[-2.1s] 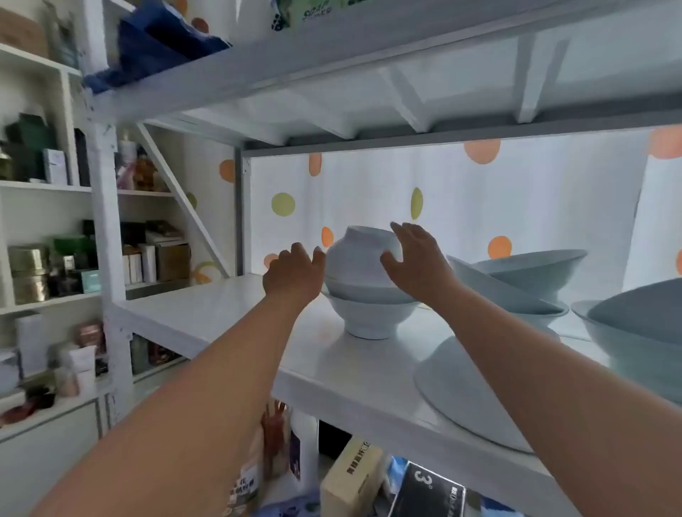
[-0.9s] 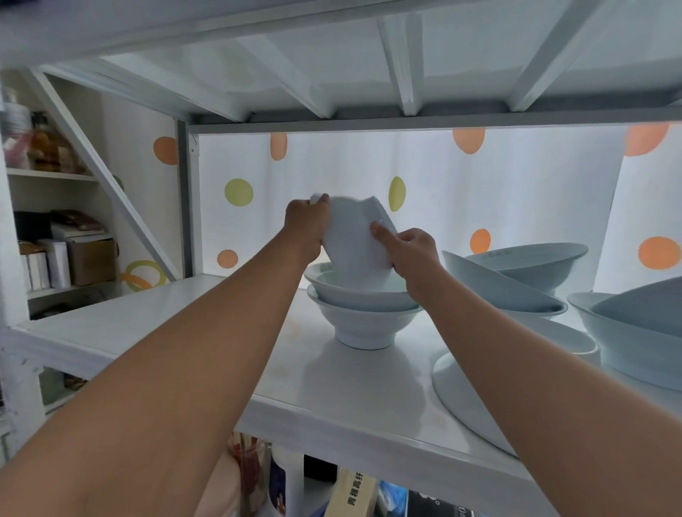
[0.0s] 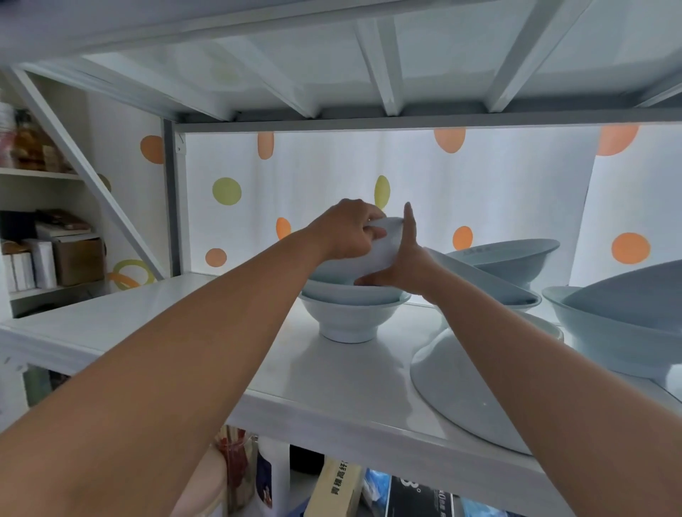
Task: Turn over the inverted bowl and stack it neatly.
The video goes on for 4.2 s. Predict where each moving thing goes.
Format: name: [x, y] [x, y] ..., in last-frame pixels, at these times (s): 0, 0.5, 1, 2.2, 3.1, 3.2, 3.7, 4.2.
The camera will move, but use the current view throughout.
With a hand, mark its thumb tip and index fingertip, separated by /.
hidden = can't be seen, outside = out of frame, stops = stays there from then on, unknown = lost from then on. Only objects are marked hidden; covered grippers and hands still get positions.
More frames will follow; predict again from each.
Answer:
pale blue ceramic bowl: [362, 259] [374, 275] [354, 268] [336, 264] stops
pale blue ceramic bowl: [469, 384] [469, 384] [469, 384] [476, 383] [505, 316] [495, 306] [528, 351] [498, 354]
left hand: [377, 229]/[376, 236] [382, 267]/[383, 272] [399, 268]/[386, 264] [474, 312]/[450, 321] [531, 239]/[502, 253] [556, 240]/[531, 250] [632, 349]/[624, 334] [605, 413]/[603, 396]
right hand: [352, 279]/[401, 206] [418, 279]/[391, 274] [421, 287]/[393, 272] [491, 333]/[502, 292] [580, 283]/[589, 265] [581, 309]/[586, 271] [549, 411]/[595, 323] [557, 432]/[605, 336]

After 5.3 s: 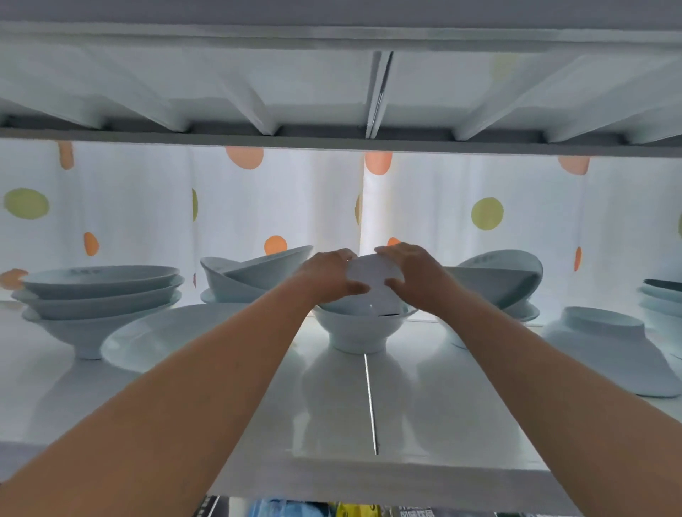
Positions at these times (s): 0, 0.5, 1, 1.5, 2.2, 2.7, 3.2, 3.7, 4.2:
pale blue ceramic bowl: [371, 282] [360, 297] [369, 296] [322, 291] stops
pale blue ceramic bowl: [496, 286] [496, 286] [496, 286] [496, 286] [494, 286] [485, 280] [502, 286] [480, 286] [480, 286]
pale blue ceramic bowl: [509, 261] [509, 261] [509, 261] [509, 261] [513, 299] [495, 307] [470, 305] stops
pale blue ceramic bowl: [610, 350] [610, 350] [610, 350] [610, 350] [610, 350] [610, 350] [610, 350] [614, 355] [653, 343]
left hand: [368, 285]/[354, 260] [354, 298]/[355, 290] [360, 304]/[356, 304] [432, 288]/[432, 270] [498, 284]/[493, 276] [492, 279]/[487, 269] [497, 289]/[499, 291] [572, 297]/[556, 287] [601, 323]/[567, 332]
right hand: [384, 280]/[378, 246] [383, 300]/[384, 290] [402, 307]/[391, 310] [508, 296]/[483, 276] [539, 283]/[524, 271] [538, 289]/[535, 286] [551, 302]/[540, 300] [581, 322]/[591, 300] [619, 299]/[631, 289]

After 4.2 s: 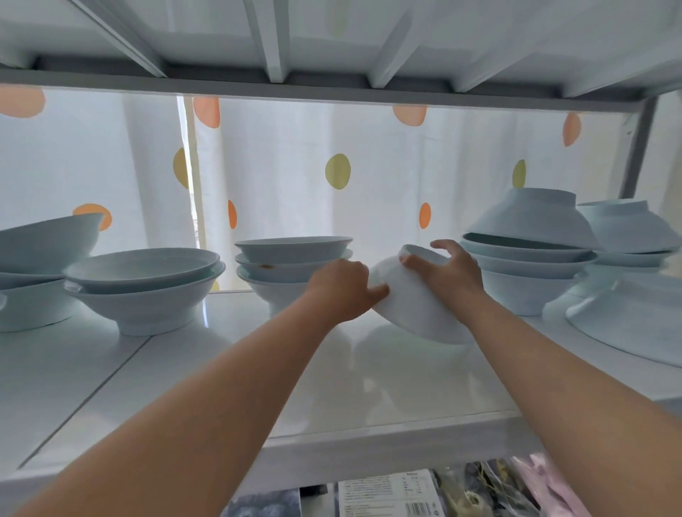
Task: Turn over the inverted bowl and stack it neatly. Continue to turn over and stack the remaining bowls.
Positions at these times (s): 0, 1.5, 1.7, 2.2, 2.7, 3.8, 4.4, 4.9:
pale blue ceramic bowl: [421, 296] [430, 296] [422, 295] [391, 289] stops
pale blue ceramic bowl: [533, 219] [533, 219] [533, 219] [533, 219] [530, 223] [523, 189] [523, 219] [523, 238]
left hand: [385, 280]/[357, 292] [439, 300]/[445, 294] [433, 310]/[437, 302] [508, 246]/[489, 240] [505, 204]/[480, 218] [547, 150]/[529, 154] [559, 218]/[568, 211] [569, 234]/[561, 236]
right hand: [404, 254]/[427, 243] [462, 310]/[452, 335] [458, 318]/[454, 327] [533, 263]/[538, 263] [554, 191]/[567, 175] [588, 152]/[592, 145] [553, 237]/[555, 189] [588, 237]/[579, 241]

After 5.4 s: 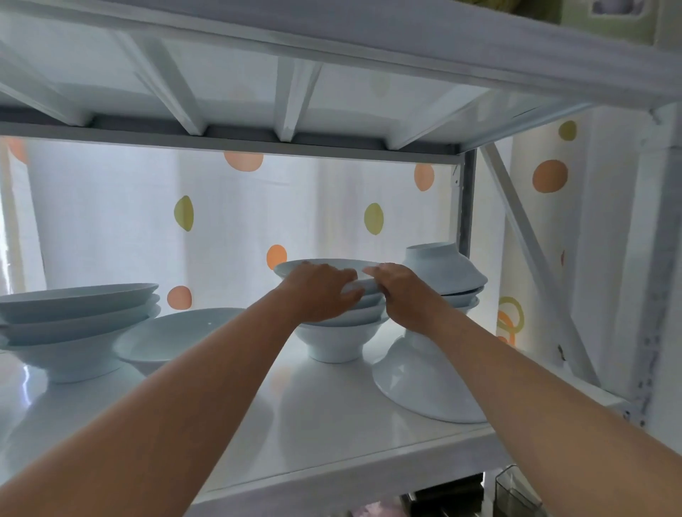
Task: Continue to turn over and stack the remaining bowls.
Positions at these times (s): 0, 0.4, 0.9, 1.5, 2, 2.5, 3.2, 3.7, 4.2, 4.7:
pale blue ceramic bowl: [426, 378] [426, 378] [457, 374] [510, 325] [484, 324] [452, 352] [452, 358] stops
pale blue ceramic bowl: [442, 269] [442, 269] [442, 269] [442, 269] [442, 269] [442, 269] [442, 269] [442, 269] [434, 274] [455, 246]
left hand: [363, 284]/[352, 281] [390, 304]/[385, 301] [410, 340]/[385, 385] [516, 284]/[495, 281] [515, 333]/[495, 314] [491, 378]/[493, 359] [524, 332]/[502, 345] [444, 245]/[427, 233] [428, 253]/[409, 246] [443, 235]/[408, 240]
right hand: [391, 291]/[366, 273] [406, 321]/[426, 295] [418, 334]/[437, 310] [529, 279]/[511, 286] [505, 325]/[523, 285] [496, 372]/[503, 358] [543, 344]/[504, 336] [445, 251]/[453, 231] [425, 252]/[432, 241] [467, 218]/[470, 228]

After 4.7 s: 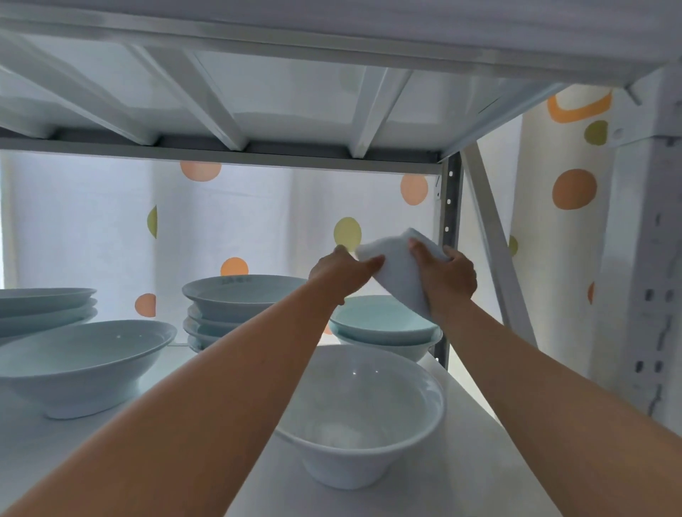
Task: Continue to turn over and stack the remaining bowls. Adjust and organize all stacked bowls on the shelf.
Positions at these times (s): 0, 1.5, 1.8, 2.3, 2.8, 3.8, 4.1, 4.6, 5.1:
pale blue ceramic bowl: [77, 365] [77, 365] [77, 365] [77, 365] [77, 365] [77, 365] [77, 365] [77, 365] [72, 390]
pale blue ceramic bowl: [354, 410] [354, 410] [354, 410] [354, 410] [338, 418] [50, 323] [70, 300] [113, 332] [112, 339]
pale blue ceramic bowl: [403, 270] [399, 313] [403, 311] [380, 310] stops
left hand: [380, 255]/[349, 259] [373, 308]/[381, 313] [390, 318]/[384, 318] [349, 327]/[347, 329] [265, 440]/[261, 443] outside outside [3, 314]/[43, 311] outside/[37, 318]
right hand: [412, 236]/[432, 248] [433, 318]/[424, 316] [428, 329]/[422, 320] [411, 331]/[415, 313] [402, 430]/[392, 410] [74, 325]/[81, 321] [78, 285]/[96, 295] [135, 327]/[127, 335] [133, 329]/[162, 326]

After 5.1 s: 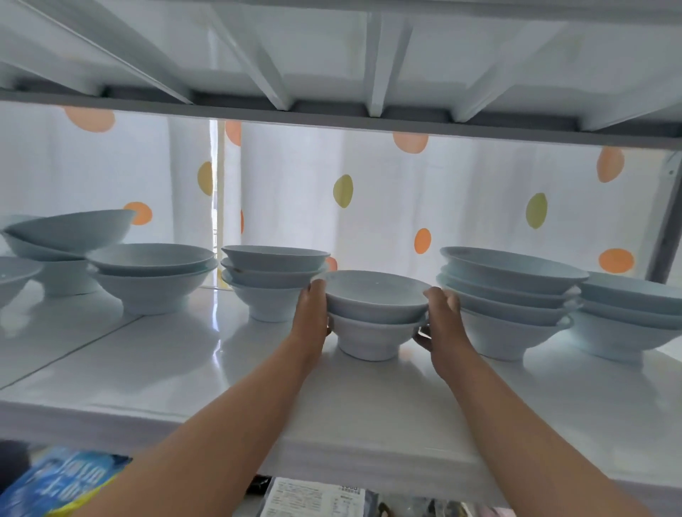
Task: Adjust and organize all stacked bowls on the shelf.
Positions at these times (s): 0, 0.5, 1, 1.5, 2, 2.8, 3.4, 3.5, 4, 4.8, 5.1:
pale blue ceramic bowl: [11, 279] [11, 279] [11, 279] [11, 279] [11, 279] [11, 279] outside outside [6, 335] [137, 359] [133, 355]
pale blue ceramic bowl: [373, 337] [372, 340] [352, 355] [112, 336] outside outside outside outside outside [141, 327] [146, 325]
pale blue ceramic bowl: [375, 296] [372, 297] [361, 306] [145, 275] outside outside outside outside outside [152, 286] [155, 285]
left hand: [329, 274]/[338, 274] [324, 282]/[330, 283] [298, 289]/[312, 284] [1, 248]/[50, 258] outside outside outside outside outside [36, 254]/[86, 265] [22, 255]/[54, 253]
right hand: [425, 291]/[427, 289] [432, 288]/[432, 286] [418, 302]/[424, 291] [184, 268]/[189, 263] [20, 187]/[70, 194] outside outside outside [29, 259]/[43, 264] [203, 279]/[188, 277] [200, 272]/[194, 268]

